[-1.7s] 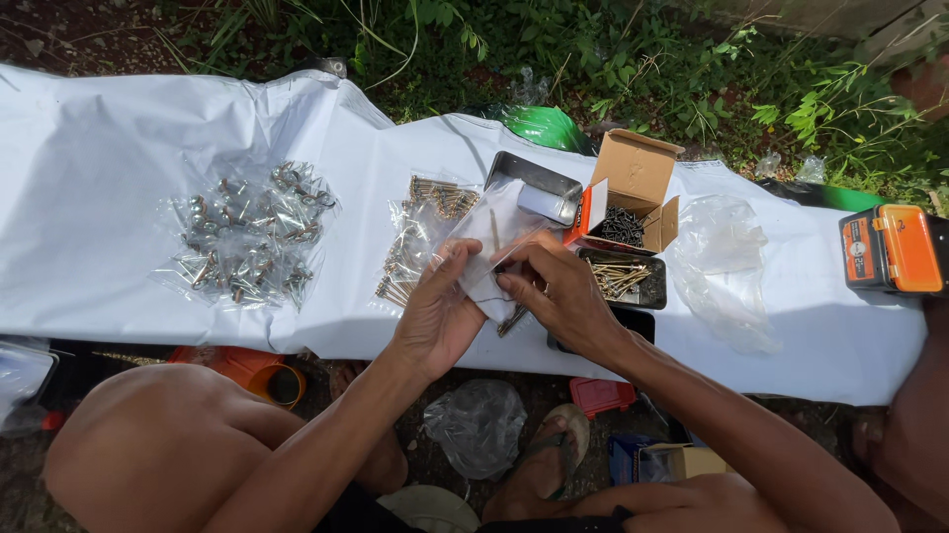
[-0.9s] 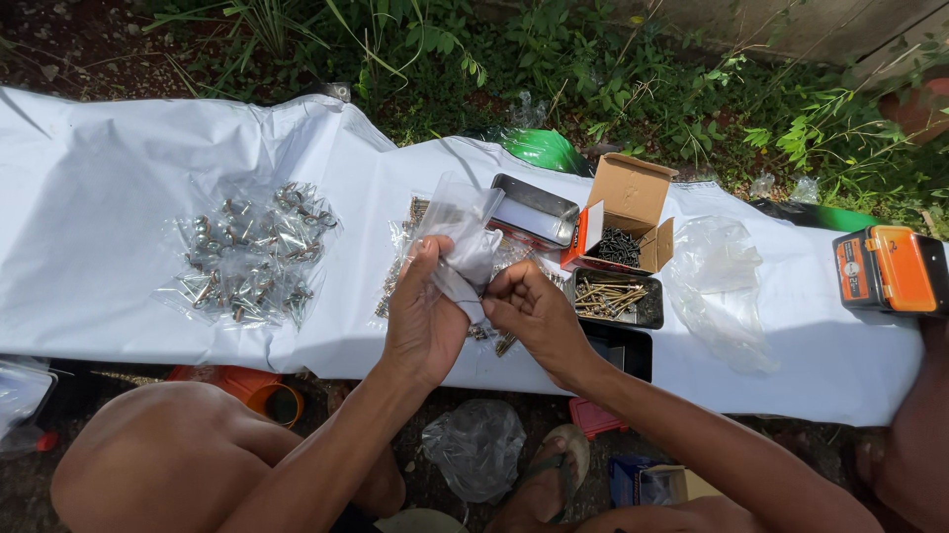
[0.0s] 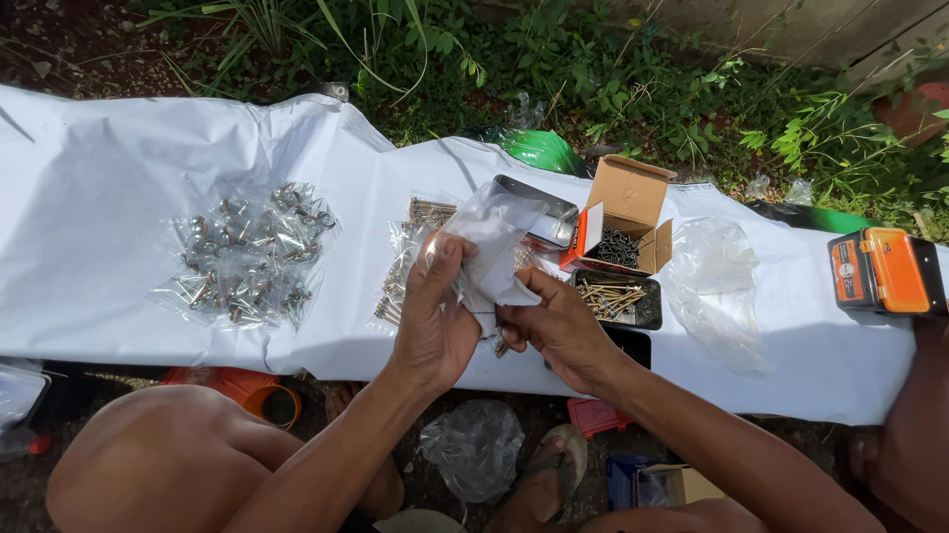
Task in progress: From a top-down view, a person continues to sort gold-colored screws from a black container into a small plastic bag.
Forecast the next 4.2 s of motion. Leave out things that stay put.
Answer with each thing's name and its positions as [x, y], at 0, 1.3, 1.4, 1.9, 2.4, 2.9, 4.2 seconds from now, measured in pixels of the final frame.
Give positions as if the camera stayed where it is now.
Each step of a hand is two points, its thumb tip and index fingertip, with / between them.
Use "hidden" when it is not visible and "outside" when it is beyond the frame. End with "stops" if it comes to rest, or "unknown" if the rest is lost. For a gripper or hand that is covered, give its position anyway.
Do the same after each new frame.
white cloth: [494, 259] [524, 306] [526, 305] [534, 315] [524, 310] [519, 314] [527, 314]
small clear plastic bag: [477, 230] [504, 282] [507, 281] [515, 287] [513, 285] [509, 286] [511, 294]
gold screw: hidden [605, 272] [605, 271] [574, 303] [547, 303] [546, 302] [511, 296]
left hand: [451, 243]/[464, 254] [492, 290]/[503, 294] [495, 291]/[504, 294] [508, 291]/[527, 288] [488, 280]/[511, 270] [488, 283]/[504, 280] [501, 296]/[509, 273]
right hand: [497, 309]/[498, 294] [638, 263]/[656, 243] [638, 263]/[657, 241] [585, 277]/[582, 254] [562, 273]/[566, 262] [554, 274]/[557, 260] [569, 272]/[550, 261]

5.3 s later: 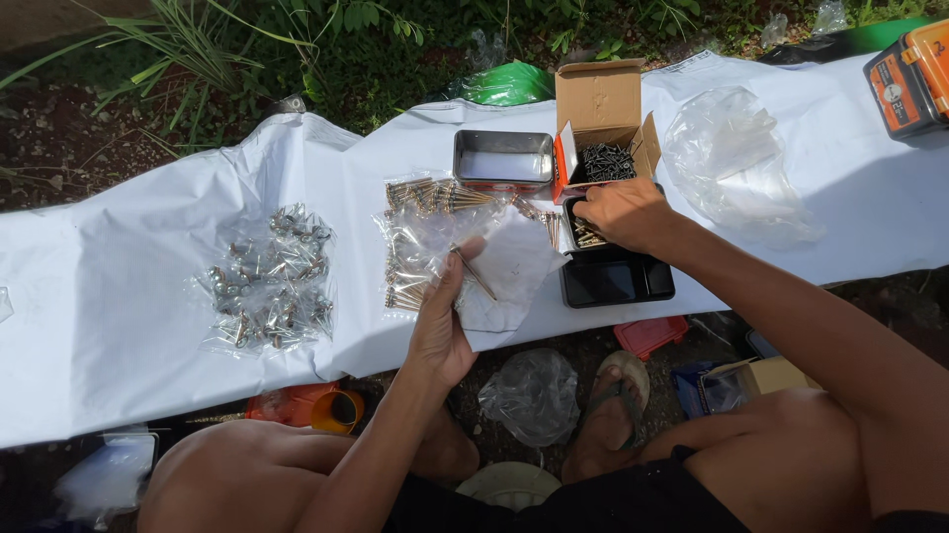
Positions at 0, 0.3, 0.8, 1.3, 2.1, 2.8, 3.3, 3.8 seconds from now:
white cloth: [509, 269] [490, 253] [490, 257] [494, 249] [512, 268] [521, 288] [502, 264] [489, 261]
small clear plastic bag: [479, 259] [465, 249] [469, 258] [468, 253] [483, 262] [481, 267] [477, 250] [464, 241]
gold screw: [476, 275] [461, 263] [475, 274] [471, 269] [484, 283] [487, 284] [472, 270] [459, 266]
gold screw: hidden [557, 211] [517, 267] [526, 232] [540, 186] [491, 277] [477, 268] [466, 263]
left hand: [454, 258]/[477, 245] [440, 252]/[461, 240] [453, 264]/[474, 250] [447, 257]/[471, 250] [467, 268]/[490, 261] [475, 262]/[501, 242] [456, 255]/[477, 233] [443, 252]/[462, 227]
right hand: [597, 216]/[593, 214] [578, 219]/[581, 211] [500, 263]/[510, 236] [521, 215]/[526, 216] [558, 174]/[570, 142] [505, 239]/[501, 246] [589, 221]/[601, 217] [580, 214]/[588, 213]

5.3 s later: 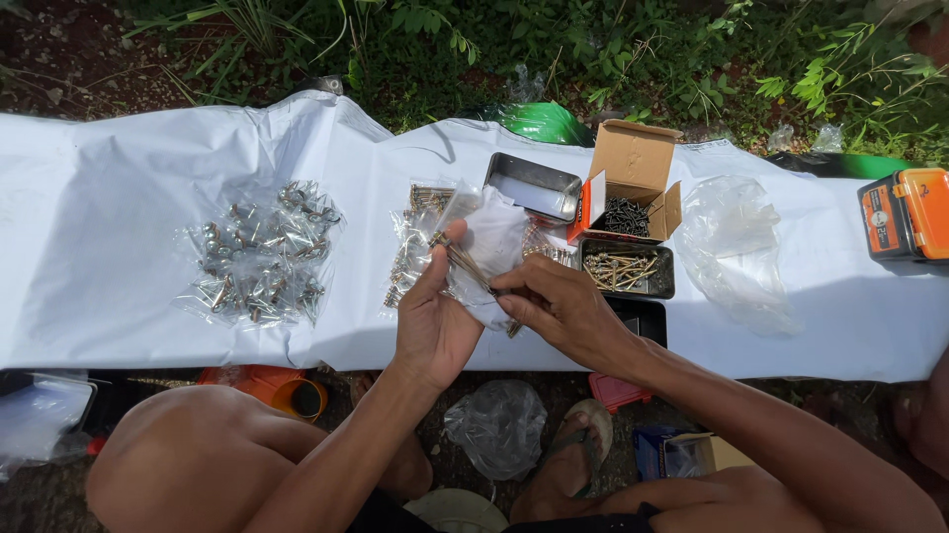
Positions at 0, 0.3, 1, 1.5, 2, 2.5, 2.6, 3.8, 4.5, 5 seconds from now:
white cloth: [489, 255] [482, 245] [471, 245] [465, 243] [517, 265] [530, 282] [531, 286] [544, 304] [506, 264] [479, 244]
small clear plastic bag: [466, 237] [462, 230] [448, 215] [440, 210] [493, 257] [501, 267] [504, 269] [517, 283] [484, 251] [447, 233]
gold screw: [477, 272] [478, 267] [468, 268] [474, 273] [533, 305] [610, 219] [645, 205] [518, 296] hidden hidden
gold screw: hidden hidden hidden hidden hidden hidden hidden hidden [533, 273] [474, 259]
left hand: [437, 247]/[459, 223] [435, 242]/[459, 216] [421, 225]/[439, 208] [413, 221]/[435, 202] [474, 262]/[502, 233] [479, 269]/[512, 243] [487, 278]/[516, 254] [508, 281]/[526, 266] [471, 260]/[491, 235] [438, 238]/[459, 213]
right hand: [504, 295]/[492, 282] [497, 291]/[494, 277] [493, 286]/[489, 283] [494, 298]/[494, 287] [546, 285]/[547, 258] [629, 202]/[645, 176] [669, 190]/[696, 168] [611, 238]/[604, 233] [526, 280]/[534, 240] [491, 290]/[486, 269]

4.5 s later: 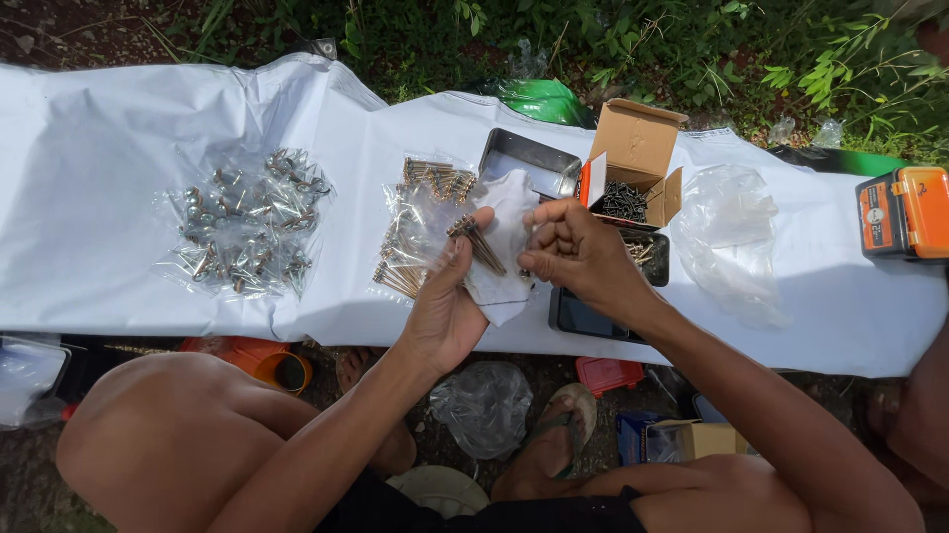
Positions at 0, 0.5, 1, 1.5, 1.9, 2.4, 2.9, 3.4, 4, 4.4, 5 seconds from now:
white cloth: [503, 244] [475, 221] [458, 216] [514, 268] [535, 280] [545, 285] [537, 305] [533, 284] [526, 277] [510, 257] [482, 229]
small clear plastic bag: [480, 230] [443, 208] [421, 192] [490, 255] [504, 268] [516, 271] [514, 274] [505, 270] [492, 258] [483, 242] [455, 214]
gold screw: [529, 255] [470, 237] [484, 266] [536, 282] [645, 208] [608, 222] [540, 269] [508, 281] hidden hidden hidden
gold screw: hidden hidden hidden hidden hidden hidden hidden hidden hidden [561, 238] [485, 250]
left hand: [467, 238]/[488, 213] [433, 213]/[456, 188] [403, 200]/[429, 177] [475, 255]/[506, 240] [496, 269]/[526, 245] [499, 276]/[536, 252] [501, 271]/[526, 257] [505, 268]/[524, 245] [492, 261]/[510, 233] [473, 248]/[491, 217] [445, 224]/[461, 188]
right hand: [522, 262]/[532, 221] [485, 270]/[481, 248] [521, 263]/[513, 259] [527, 232]/[546, 233] [693, 160]/[704, 162] [652, 186]/[674, 189] [567, 230]/[562, 232] [590, 214]/[577, 221] [620, 265]/[611, 249] [559, 254]/[554, 203] [490, 285]/[493, 239]

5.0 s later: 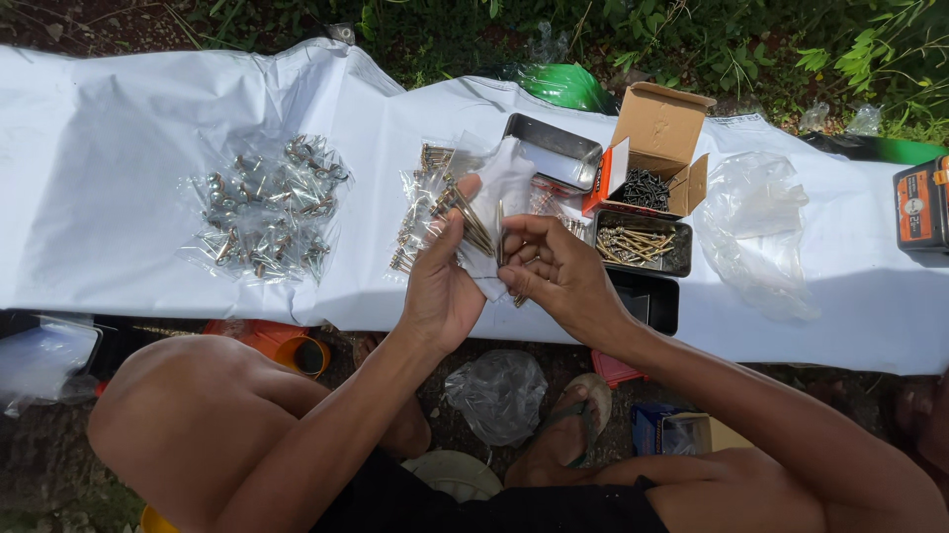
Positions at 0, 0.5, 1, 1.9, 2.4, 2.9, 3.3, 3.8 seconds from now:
white cloth: [497, 215] [485, 214] [465, 171] [526, 230] [559, 263] [545, 274] [541, 269] [516, 223]
small clear plastic bag: [470, 200] [455, 184] [427, 174] [490, 218] [519, 246] [520, 246] [509, 240] [484, 190]
gold screw: [500, 237] [482, 239] [503, 225] [642, 160] [645, 179] [564, 256] [527, 257] [489, 212]
left hand: [459, 210]/[476, 173] [438, 195]/[464, 164] [416, 184]/[443, 147] [480, 225]/[511, 197] [509, 247]/[550, 217] [508, 237]/[546, 216] [498, 238]/[521, 204] [492, 208]/[496, 155]
right hand: [505, 272]/[508, 226] [498, 258]/[500, 243] [535, 239]/[532, 224] [658, 142]/[682, 119] [668, 167]/[722, 142] [578, 221]/[582, 193] [600, 209]/[555, 216] [542, 191]/[551, 184]

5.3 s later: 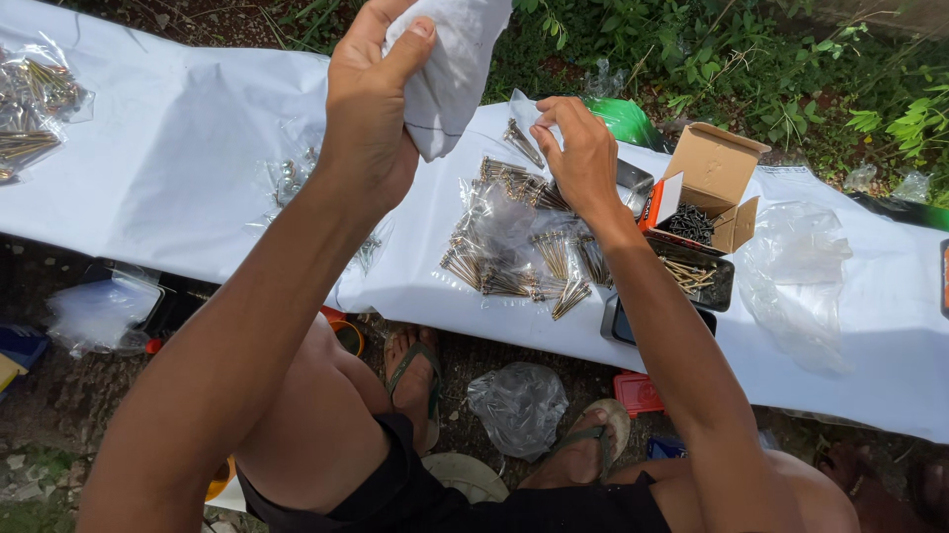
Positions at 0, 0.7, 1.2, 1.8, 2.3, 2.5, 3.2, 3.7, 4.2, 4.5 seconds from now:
white cloth: [449, 67] [433, 42] [485, 56] [532, 181] [545, 218] [552, 224] [550, 254] stops
small clear plastic bag: [523, 130] [524, 176] [524, 176] hidden hidden hidden hidden hidden hidden hidden
small clear plastic bag: hidden [589, 175] [583, 176] [589, 199] [583, 194] [592, 198] [572, 226] [556, 230] [536, 225] [539, 227]
left hand: [428, 23]/outside [411, 3]/outside [466, 33]/outside [539, 131]/[556, 143] [570, 188]/[564, 192] [572, 198]/[562, 204] [555, 226]/[554, 227] [539, 238]/[535, 241] [522, 229]/[526, 237] [522, 223]/[528, 222]
right hand: [536, 130]/[544, 127] [608, 172]/[613, 178] [600, 183]/[602, 190] [618, 210]/[613, 188] [604, 186]/[627, 139] [619, 192]/[634, 148] [611, 219]/[616, 214] [589, 228]/[591, 220] [558, 346]/[575, 352] [605, 342]/[622, 353]

